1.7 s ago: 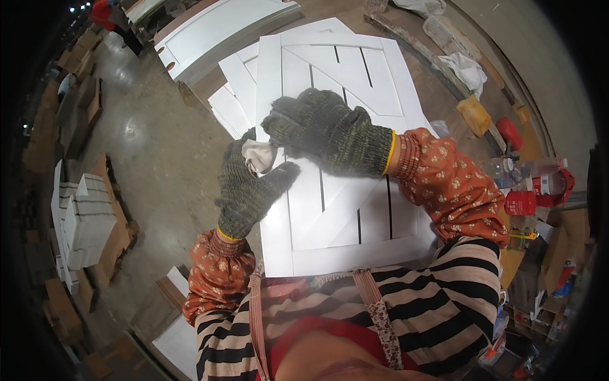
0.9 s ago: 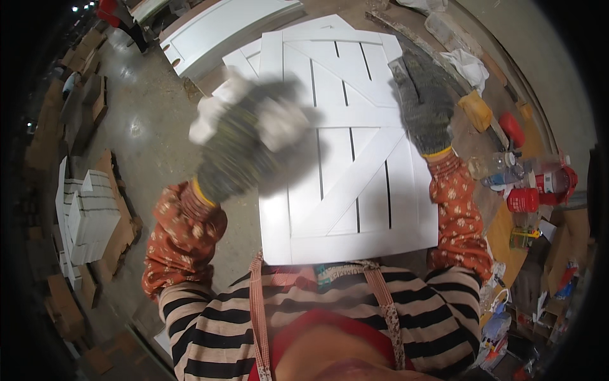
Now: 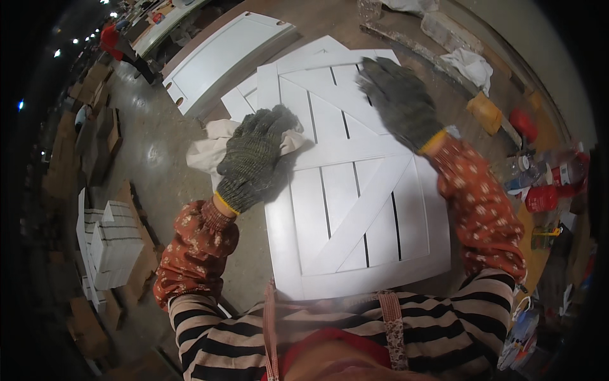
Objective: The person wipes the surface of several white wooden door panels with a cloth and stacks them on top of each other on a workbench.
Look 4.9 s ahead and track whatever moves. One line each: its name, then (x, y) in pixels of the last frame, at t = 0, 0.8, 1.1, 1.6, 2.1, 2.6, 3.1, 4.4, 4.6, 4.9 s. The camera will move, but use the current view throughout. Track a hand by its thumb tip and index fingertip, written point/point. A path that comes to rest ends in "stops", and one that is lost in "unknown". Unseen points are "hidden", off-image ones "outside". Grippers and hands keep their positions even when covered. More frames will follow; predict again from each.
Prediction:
small gray sanding block: (363, 69) (308, 60) (289, 59) (322, 53) (316, 52) (324, 49) (348, 52) (388, 39) (393, 37) (396, 45)
left hand: (295, 144)/(294, 120) (306, 132)/(298, 109) (296, 135)/(296, 109) (297, 131)/(298, 107) (293, 134)/(294, 115) (289, 133)/(291, 118) (294, 130)/(297, 116) (295, 134)/(301, 120) (294, 133)/(296, 113) (292, 131)/(296, 111)
right hand: (366, 90)/(358, 68) (307, 72)/(301, 60) (307, 69)/(295, 59) (331, 62)/(326, 52) (321, 63)/(323, 57) (328, 63)/(330, 58) (360, 63)/(358, 59) (373, 48)/(374, 45) (397, 47)/(403, 49) (372, 47)/(382, 49)

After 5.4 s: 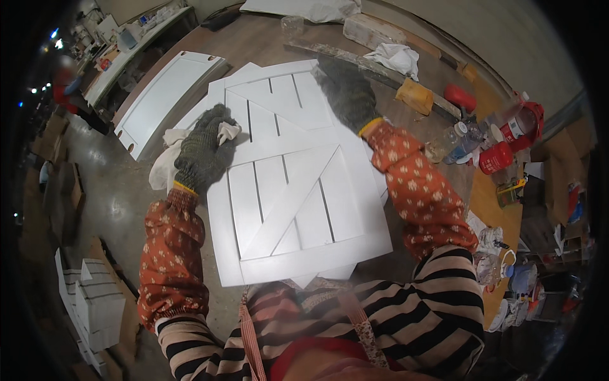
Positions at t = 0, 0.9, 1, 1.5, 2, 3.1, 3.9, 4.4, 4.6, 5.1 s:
white barn-style door panel: (278, 145) (249, 168) (251, 168) (249, 170) (250, 170) (254, 175) (255, 173) (253, 173) (251, 171) (248, 172)
white wiping cloth: (174, 157) (212, 106) stops
left hand: (228, 140)/(231, 123) (293, 103)/(288, 96) (292, 104)/(287, 98) (290, 102)/(289, 94) (291, 103)/(290, 92) (293, 103)/(292, 90) (293, 103)/(293, 91) (288, 104)/(288, 103) (286, 104)/(289, 98) (283, 98)/(284, 92)
right hand: (323, 80)/(323, 69) (388, 181)/(377, 161) (374, 174)/(362, 160) (366, 157)/(347, 145) (333, 108)/(321, 97) (336, 100)/(315, 95) (327, 98)/(316, 90) (375, 159)/(356, 143) (343, 116)/(326, 104) (384, 174)/(367, 155)

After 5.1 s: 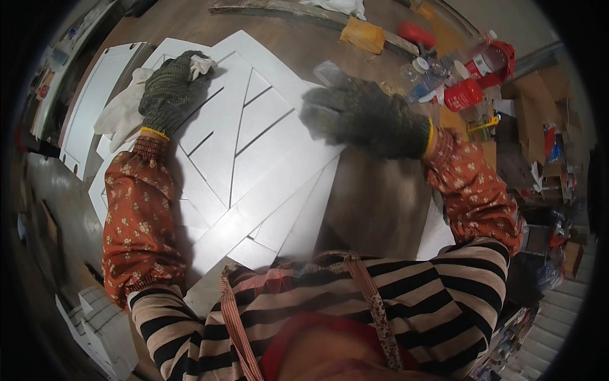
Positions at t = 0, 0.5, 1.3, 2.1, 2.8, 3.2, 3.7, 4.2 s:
white barn-style door panel: (183, 160) (185, 160) (198, 142) (193, 145) (188, 146) (190, 144) (202, 145) (195, 143)
white wiping cloth: (128, 110) (121, 113) (126, 116) (123, 118) (119, 120) (119, 120) (88, 208) hidden
left hand: (202, 69)/(203, 63) (193, 63)/(183, 65) (195, 58)/(179, 53) (197, 58)/(174, 54) (193, 60)/(167, 55) (192, 60)/(172, 57) (100, 205)/(95, 196) (178, 259)/(170, 244)
right hand: (327, 133)/(302, 116) (311, 88)/(307, 68) (273, 158)/(268, 138) (314, 111)/(320, 85) (308, 131)/(306, 114) (275, 187)/(272, 161) (325, 97)/(323, 67) (224, 64)/(217, 53)

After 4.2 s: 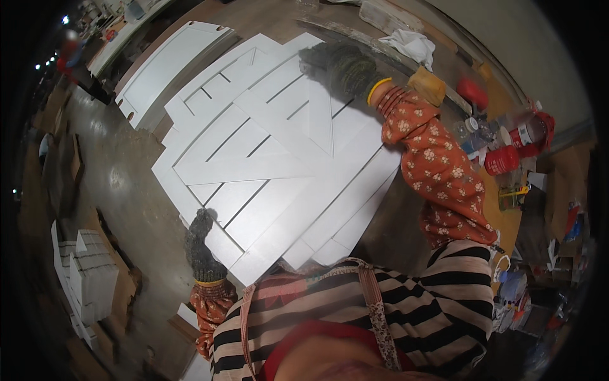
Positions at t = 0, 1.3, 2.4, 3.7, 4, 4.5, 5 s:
white barn-style door panel: (268, 131) (269, 132) (282, 135) (278, 135) (283, 131) stops
small gray sanding block: hidden (337, 74) (319, 118) (294, 111) (304, 112) (310, 133) (317, 157)
left hand: (210, 233)/(207, 217) (196, 229)/(202, 216) (202, 242)/(214, 226) (202, 240)/(208, 226) (199, 237)/(212, 222) (200, 232)/(209, 216) (200, 229)/(205, 215)
right hand: (310, 74)/(305, 62) (339, 81)/(332, 66) (320, 147)/(304, 120) (297, 141)/(288, 121) (299, 138)/(296, 122) (335, 115)/(327, 93) (318, 180)/(309, 161)

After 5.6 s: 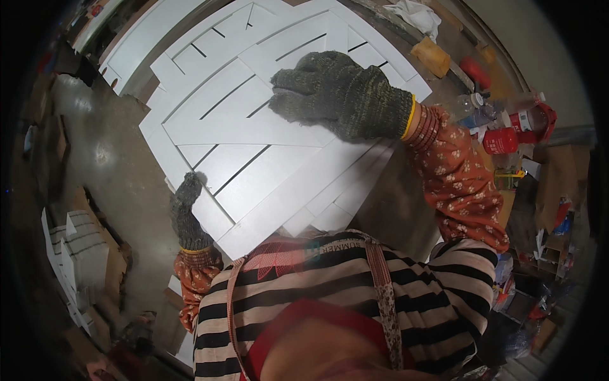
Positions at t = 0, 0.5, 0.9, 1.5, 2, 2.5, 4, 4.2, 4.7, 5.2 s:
white barn-style door panel: (269, 88) (281, 94) (284, 93) (289, 91) (282, 90) (285, 91) (300, 90) (299, 94) (286, 97) (293, 90)
small gray sanding block: (303, 97) (287, 82) (284, 82) (281, 82) (278, 82) (307, 116) hidden hidden hidden hidden
left hand: (184, 192)/(195, 179) (159, 172)/(174, 158) (164, 171)/(174, 156) (164, 165)/(176, 151) (164, 161)/(174, 151) (164, 163)/(177, 149) (187, 161)/(198, 149) (193, 168)/(201, 151) (190, 168)/(198, 151) (178, 164)/(191, 141)
right hand: (310, 114)/(282, 107) (305, 105)/(275, 97) (312, 135)/(285, 126) (305, 149)/(287, 138) (297, 110)/(278, 99) (327, 129)/(299, 115) (293, 70)/(272, 57) (303, 105)/(286, 97) (301, 113)/(295, 98) (304, 110)/(287, 96)

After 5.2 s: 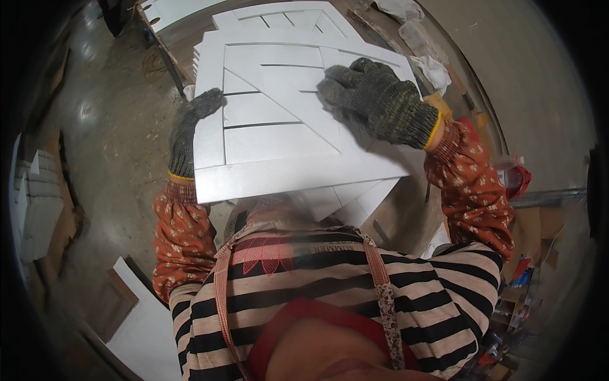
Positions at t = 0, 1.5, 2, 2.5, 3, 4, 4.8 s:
white barn-style door panel: (333, 84) (269, 35) (266, 43) (261, 46) (266, 50) (259, 59) (263, 62)
white wiping cloth: hidden (246, 191) (236, 207) (228, 206) (226, 216) (195, 217) (194, 217)
left hand: (194, 109)/(212, 95) (224, 152)/(228, 135) (230, 179)/(224, 163) (228, 175)/(218, 163) (230, 182)/(219, 167) (202, 197)/(188, 175) (172, 183)/(187, 168)
right hand: (341, 102)/(329, 85) (318, 99)/(315, 83) (348, 33)/(351, 34) (320, 91)/(318, 82) (345, 39)/(347, 41) (346, 72)/(350, 65) (339, 101)/(338, 91)

